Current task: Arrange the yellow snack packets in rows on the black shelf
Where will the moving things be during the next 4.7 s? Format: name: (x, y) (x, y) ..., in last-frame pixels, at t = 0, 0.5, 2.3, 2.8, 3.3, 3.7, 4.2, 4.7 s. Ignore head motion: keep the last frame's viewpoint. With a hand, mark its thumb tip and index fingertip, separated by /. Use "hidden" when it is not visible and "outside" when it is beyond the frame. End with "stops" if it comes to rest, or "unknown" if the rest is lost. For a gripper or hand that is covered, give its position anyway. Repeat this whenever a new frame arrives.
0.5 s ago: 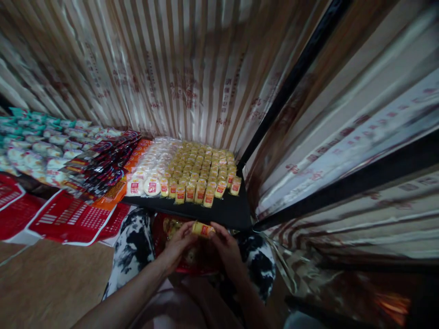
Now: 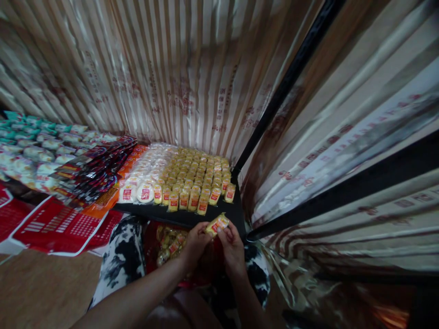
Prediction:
yellow snack packet: (217, 225) (215, 203) stops
yellow snack packet: hidden hidden hidden hidden (193, 253) (214, 228) (223, 209) (222, 212)
left hand: (214, 234)/(213, 225) (212, 233)/(217, 219) (172, 252)/(169, 252) (172, 255)/(178, 248) (189, 256)/(194, 249) (206, 235)/(211, 230) (220, 219)/(222, 214) (214, 222)/(217, 218)
right hand: (220, 227)/(224, 217) (218, 204)/(222, 195) unknown

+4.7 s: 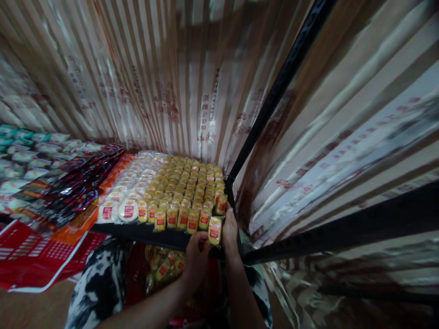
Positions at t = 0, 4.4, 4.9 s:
yellow snack packet: (215, 230) (216, 205) (216, 205)
left hand: (205, 242)/(209, 238) (218, 229)/(222, 213) (218, 230)/(222, 212)

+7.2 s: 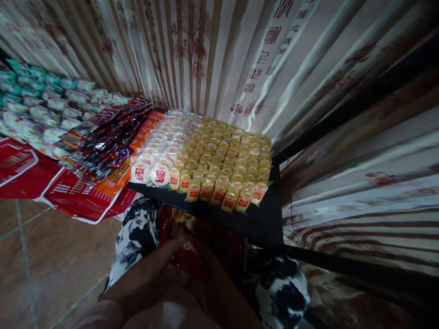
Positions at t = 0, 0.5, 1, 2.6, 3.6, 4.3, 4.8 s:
yellow snack packet: hidden (192, 227) (215, 239) (259, 206) (260, 203) stops
left hand: (189, 233)/(188, 232) (188, 233)/(187, 230) (208, 248)/(209, 243) (244, 235)/(258, 227) (182, 217)/(181, 211) (202, 240)/(203, 229) (192, 268)/(206, 260)

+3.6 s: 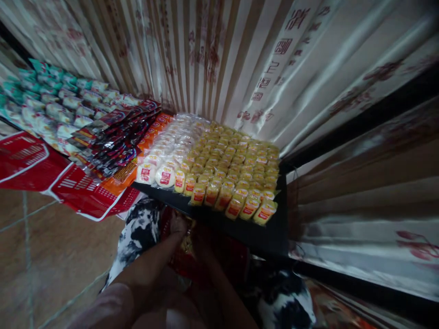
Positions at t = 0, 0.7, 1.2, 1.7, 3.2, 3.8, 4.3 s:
yellow snack packet: hidden hidden (204, 247) (209, 264) (247, 232) (249, 233) (256, 227)
left hand: (184, 220)/(183, 214) (203, 246)/(204, 235) (192, 275)/(207, 267) (202, 260)/(206, 243) (248, 236)/(247, 224) (251, 238)/(250, 226) (256, 232)/(256, 219)

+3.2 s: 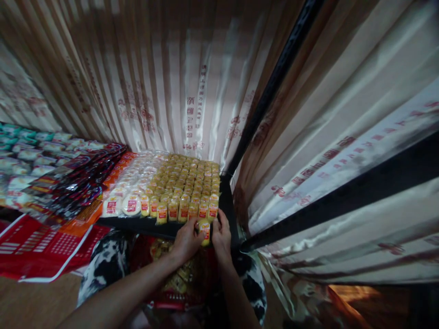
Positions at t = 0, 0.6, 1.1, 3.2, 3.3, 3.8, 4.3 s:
yellow snack packet: (204, 231) (206, 232) (209, 224) (213, 220) stops
left hand: (202, 232)/(201, 223) (204, 232)/(204, 224) (208, 227)/(207, 218) (177, 262)/(180, 253) (177, 262)/(180, 253) (171, 254)/(173, 249) (168, 258)/(166, 258)
right hand: (217, 219)/(219, 210) (219, 222)/(221, 212) (213, 230)/(214, 221) unknown

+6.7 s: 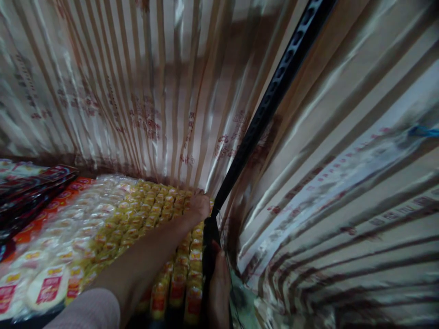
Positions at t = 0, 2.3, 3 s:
left hand: (208, 205)/(209, 201) outside outside

